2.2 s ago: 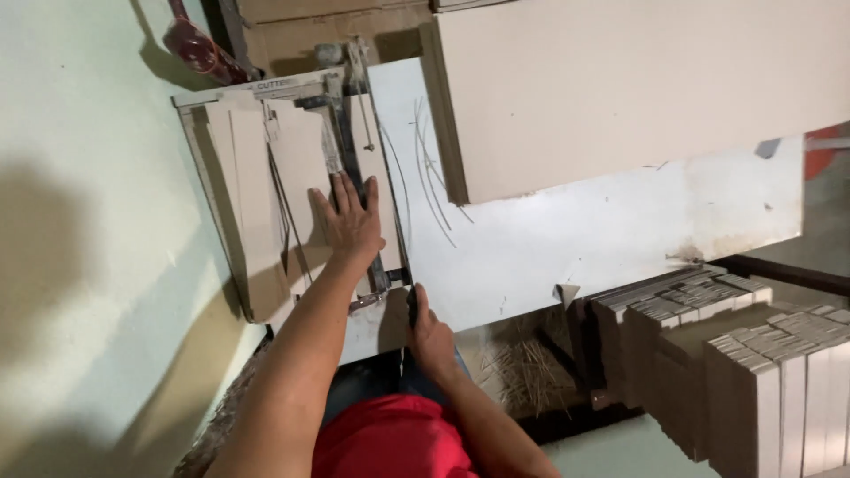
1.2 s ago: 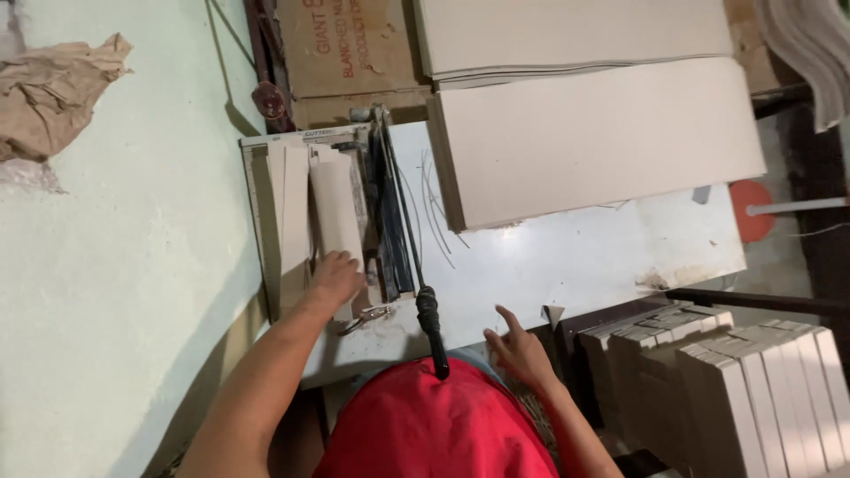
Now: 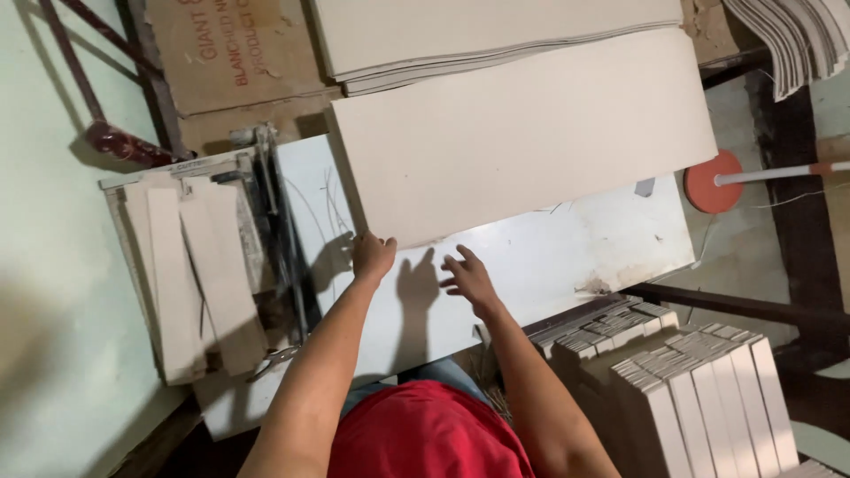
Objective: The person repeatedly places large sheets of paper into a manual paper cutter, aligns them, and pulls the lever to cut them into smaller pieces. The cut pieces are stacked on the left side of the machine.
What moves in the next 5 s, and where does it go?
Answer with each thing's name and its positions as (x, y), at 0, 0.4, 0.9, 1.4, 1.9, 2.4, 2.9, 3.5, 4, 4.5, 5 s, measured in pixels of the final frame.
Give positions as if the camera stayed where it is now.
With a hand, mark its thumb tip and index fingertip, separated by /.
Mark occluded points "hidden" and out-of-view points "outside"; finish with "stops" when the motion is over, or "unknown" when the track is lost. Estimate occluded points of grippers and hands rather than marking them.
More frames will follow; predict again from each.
paper cutter lever with black handle: (295, 285) (295, 285) (295, 285) (295, 285) (295, 285) (295, 285) (300, 287) (305, 308) (305, 308) (297, 293) (305, 289)
large beige paperboard sheet: (529, 135) (533, 138) (536, 186) (495, 234) (481, 198) (455, 201) (470, 205) (492, 213) (466, 205) (459, 206) (468, 206)
narrow beige paperboard strip: hidden hidden hidden hidden hidden hidden (281, 241) (221, 283) (201, 275) stops
left hand: (392, 242)/(379, 240) (388, 229)/(382, 232) (317, 307)/(323, 296) (233, 406)/(238, 391) (269, 306)/(260, 270) (277, 299)/(255, 255) (282, 301)/(272, 250) (241, 352)/(248, 344) (288, 304)/(266, 250) stops
right hand: (445, 256)/(460, 248) (446, 234)/(460, 241) (473, 273)/(480, 285) (389, 326)/(396, 331) (372, 295)/(371, 304) (315, 334)/(334, 322) (296, 388)/(318, 346) (400, 285)/(407, 297) (368, 293)/(366, 304) (289, 394)/(309, 341) (321, 378)/(323, 336)

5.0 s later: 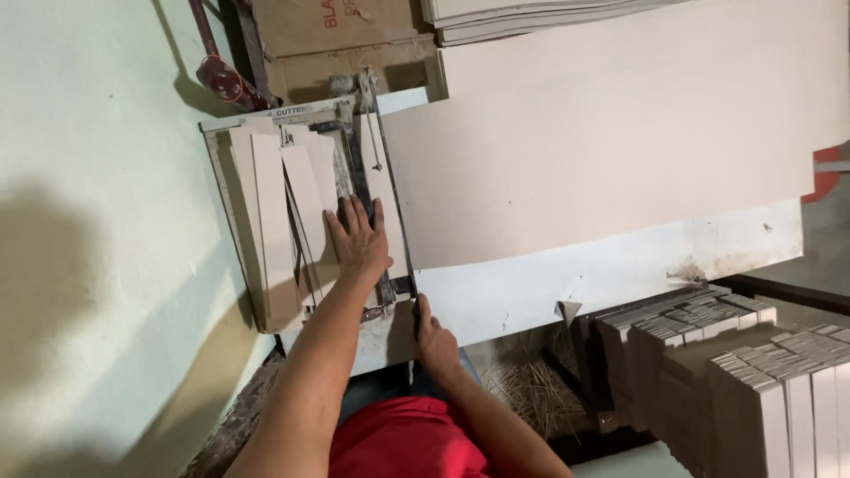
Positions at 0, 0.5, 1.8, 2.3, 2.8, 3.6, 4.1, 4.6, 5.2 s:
large beige paperboard sheet: (600, 166) (600, 166) (579, 173) (593, 174) (598, 176) (573, 186) (564, 175) (579, 181) (579, 181)
narrow beige paperboard strip: (382, 193) (371, 221) (310, 224) (310, 224) hidden hidden hidden hidden hidden
narrow beige paperboard strip: hidden hidden hidden (382, 197) (348, 222) (311, 215) (311, 215) (311, 215) hidden
left hand: (390, 263)/(377, 204) (397, 299)/(396, 299) (391, 264)/(371, 211) (390, 261)/(378, 203) (385, 306)/(377, 306) (386, 253)/(380, 211) (387, 260)/(372, 215) (388, 257)/(375, 202) (381, 240)/(403, 240)
right hand: (420, 337)/(424, 295) (470, 277)/(479, 276) (446, 278)/(447, 285) (415, 337)/(428, 297) (504, 249)/(516, 264) (475, 265)/(468, 280) (437, 295)/(448, 282) (417, 343)/(424, 302) (419, 298)/(426, 274)

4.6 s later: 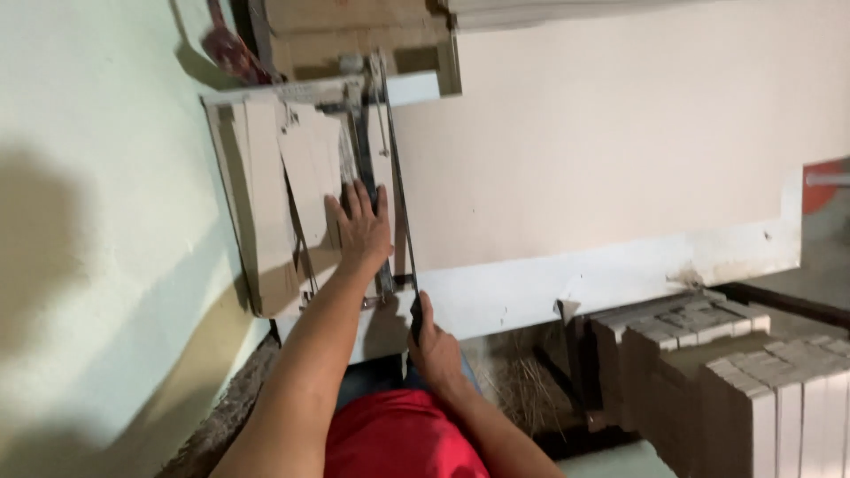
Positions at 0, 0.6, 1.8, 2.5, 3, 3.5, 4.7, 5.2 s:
large beige paperboard sheet: (591, 173) (591, 173) (570, 174) (580, 165) (580, 165) (580, 165) (567, 172) (575, 171)
narrow beige paperboard strip: (386, 183) (383, 188) (310, 191) (310, 191) hidden hidden hidden hidden
narrow beige paperboard strip: hidden hidden hidden (382, 177) (382, 179) (374, 202) (311, 193) (311, 193)
left hand: (388, 240)/(379, 182) (382, 222)/(403, 222) (385, 244)/(382, 210) (387, 251)/(382, 187) (388, 250)/(381, 186) (387, 294)/(386, 291) (387, 248)/(382, 182) (389, 247)/(380, 181)
right hand: (414, 327)/(423, 287) (422, 283)/(428, 259) (484, 254)/(479, 267) (409, 331)/(422, 288) (411, 327)/(423, 284) (490, 257)/(497, 264) (396, 325)/(421, 286) (405, 314)/(420, 282)

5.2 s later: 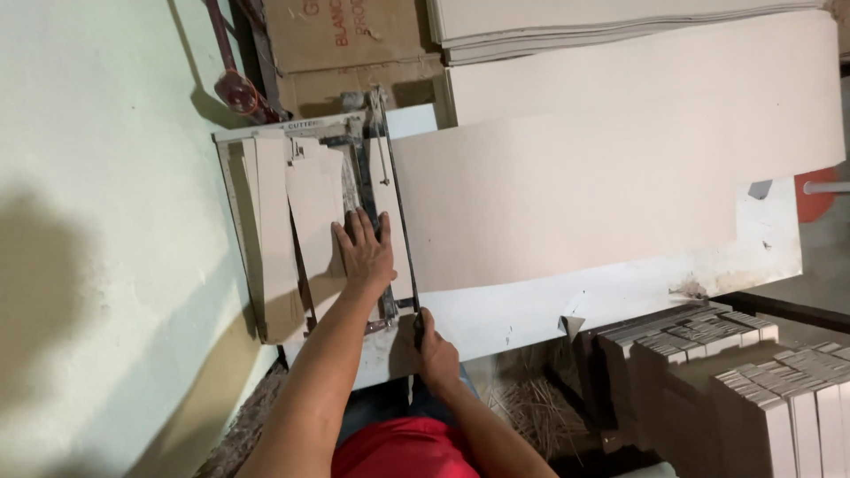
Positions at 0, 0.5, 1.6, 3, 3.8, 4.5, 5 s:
large beige paperboard sheet: (567, 197) (567, 197) (552, 195) (570, 222) (545, 197) (555, 204) (566, 210)
narrow beige paperboard strip: (390, 212) (366, 232) (321, 226) hidden hidden hidden hidden
narrow beige paperboard strip: hidden hidden hidden hidden hidden (389, 213) (332, 236)
left hand: (393, 276)/(384, 214) (391, 320)/(379, 324) (392, 281)/(380, 219) (362, 322)/(359, 307) (398, 278)/(377, 240) (402, 279)/(398, 243) (342, 308)/(334, 314)
right hand: (411, 342)/(424, 310) (487, 284)/(499, 288) (392, 362)/(427, 310) (512, 288)/(509, 300) (456, 295)/(457, 307) (409, 364)/(435, 322) (521, 271)/(520, 285)

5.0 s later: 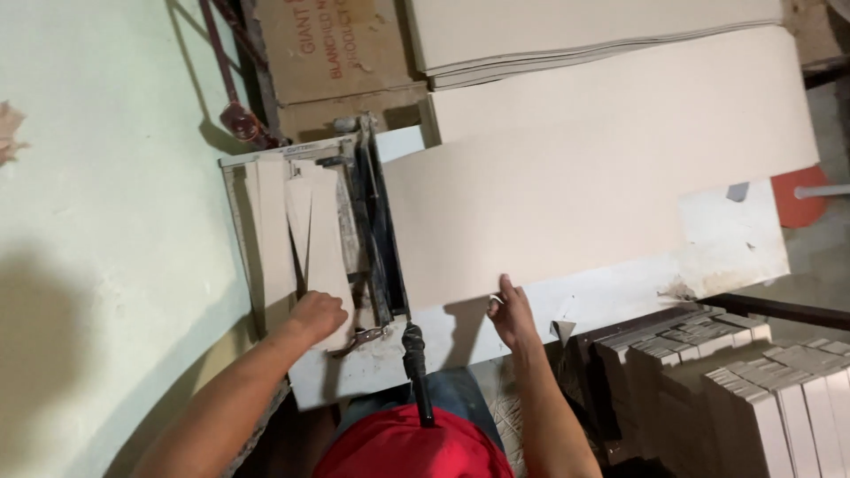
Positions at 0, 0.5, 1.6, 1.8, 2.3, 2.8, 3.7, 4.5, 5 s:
large beige paperboard sheet: (535, 215) (511, 211) (519, 205) (519, 205) (519, 205) (512, 226) (506, 211) (516, 216) (500, 216)
narrow beige paperboard strip: hidden hidden (378, 223) (375, 224) (327, 251) (324, 249) (317, 236) hidden hidden
left hand: (337, 319)/(329, 324) (360, 289)/(361, 269) (379, 282)/(374, 227) (381, 289)/(386, 234) (358, 320)/(350, 322) (341, 281)/(333, 256) (387, 283)/(377, 225) (375, 321)/(368, 323) (385, 285)/(378, 247)
right hand: (503, 276)/(503, 290) (469, 281)/(464, 293) (412, 362)/(420, 319) (402, 365)/(422, 318) (480, 284)/(493, 293) (472, 295)/(470, 304) (395, 363)/(420, 319) (481, 276)/(497, 291) (452, 284)/(443, 298)

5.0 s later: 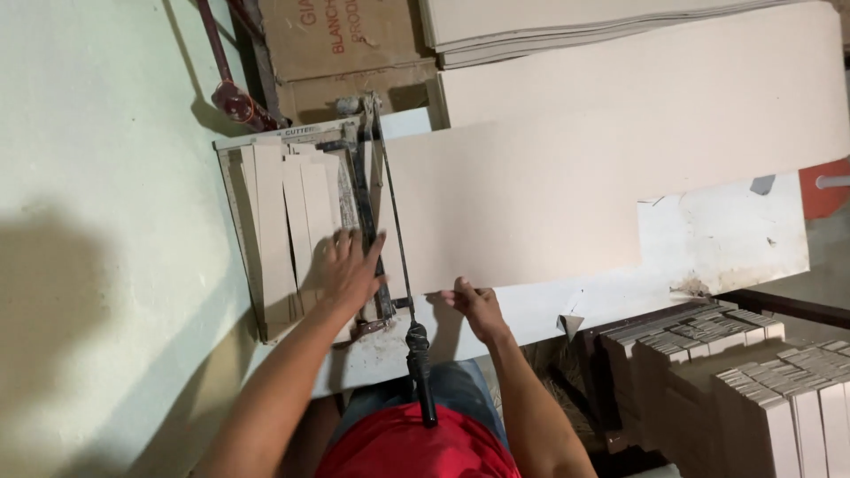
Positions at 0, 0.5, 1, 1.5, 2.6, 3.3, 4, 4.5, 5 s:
large beige paperboard sheet: (511, 206) (512, 197) (514, 197) (520, 213) (642, 232) (579, 201) (508, 202) (499, 194) (505, 188)
narrow beige paperboard strip: hidden hidden (386, 207) (319, 227) (324, 224) (318, 230) stops
left hand: (387, 277)/(381, 237) (395, 277)/(369, 232) (394, 273)/(404, 233) (347, 317)/(343, 315) (332, 286)/(331, 246) (338, 372)/(318, 335) (377, 307)/(376, 273) (389, 268)/(379, 213) (386, 268)/(378, 211)
right hand: (458, 277)/(449, 290) (383, 365)/(423, 308) (396, 363)/(430, 314) (520, 269)/(522, 279) (749, 170)/(767, 166) (537, 265)/(538, 271) (454, 275)/(452, 285) (437, 279)/(437, 299) (413, 346)/(424, 307)

